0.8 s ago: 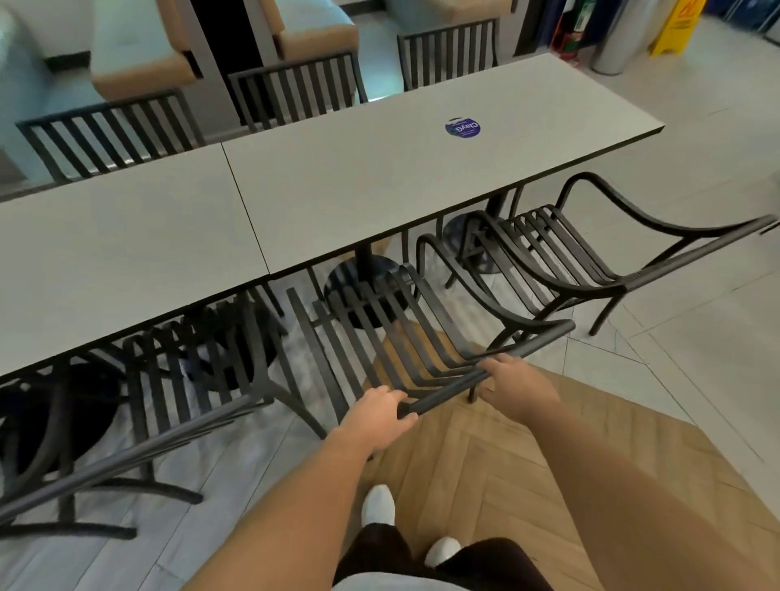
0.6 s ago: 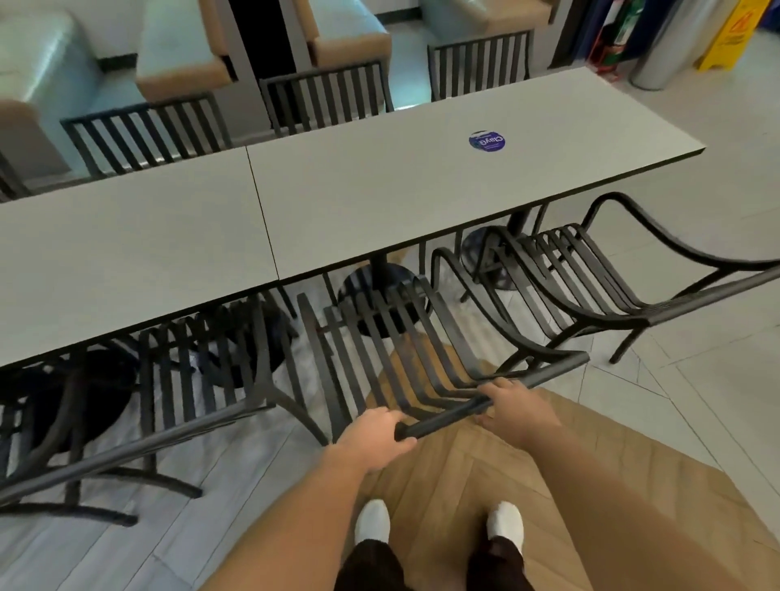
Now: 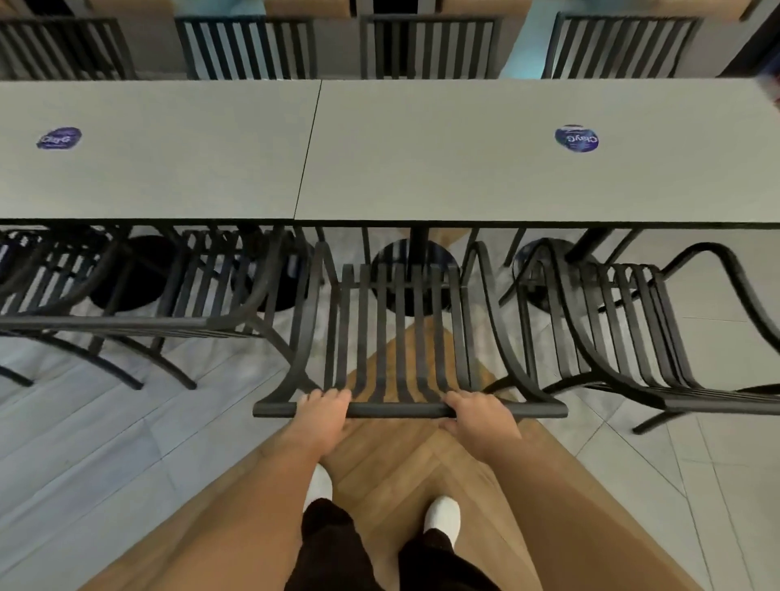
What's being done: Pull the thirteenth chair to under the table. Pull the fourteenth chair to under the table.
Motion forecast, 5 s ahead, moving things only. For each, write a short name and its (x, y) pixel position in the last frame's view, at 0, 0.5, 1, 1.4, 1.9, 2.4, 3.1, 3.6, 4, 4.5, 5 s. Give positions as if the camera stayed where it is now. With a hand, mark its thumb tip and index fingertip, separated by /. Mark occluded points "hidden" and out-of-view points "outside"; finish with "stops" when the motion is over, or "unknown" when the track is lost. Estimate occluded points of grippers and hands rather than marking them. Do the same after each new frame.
dark slatted metal armchair: (406, 345) (415, 334) (421, 313) (424, 307) (421, 309) (421, 305) (409, 298) stops
left hand: (345, 411)/(348, 398) (359, 386)/(362, 369) (373, 352)/(374, 339) (377, 336)/(378, 325) (382, 337)/(381, 326) (461, 327)/(452, 301) (748, 408)/(706, 384) (753, 411)/(730, 389) (741, 413)/(723, 397) (727, 409)/(718, 399) (744, 391)/(736, 381)
right hand: (438, 416)/(444, 403) (443, 390)/(452, 380) (454, 356)/(463, 351) (457, 340)/(467, 336) (456, 341)/(465, 333) (565, 345)/(576, 341) outside outside outside outside outside

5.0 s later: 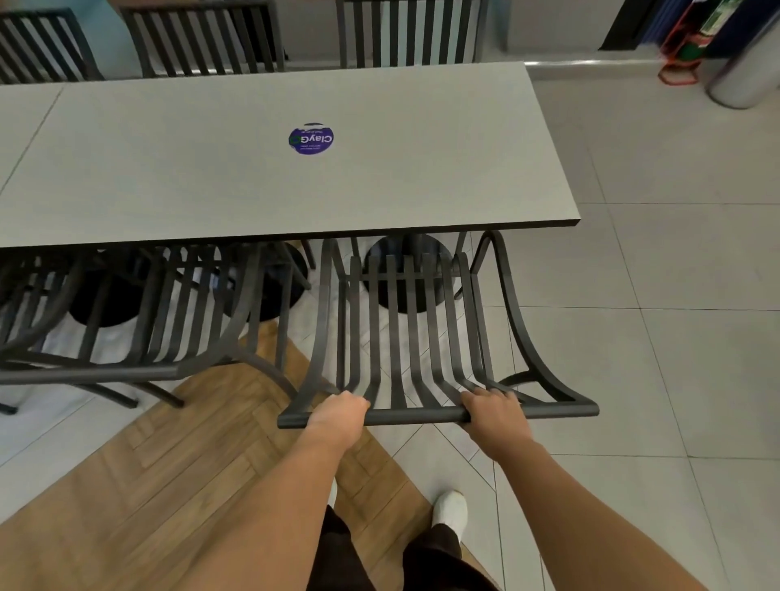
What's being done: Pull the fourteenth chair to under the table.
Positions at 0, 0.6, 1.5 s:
dark slatted metal armchair: (420, 341) (418, 311) (418, 317)
left hand: (344, 418)/(364, 403) (353, 370)/(370, 364) (378, 367)/(378, 351)
right hand: (459, 413)/(464, 404) (458, 367)/(461, 357) (447, 367)/(460, 353)

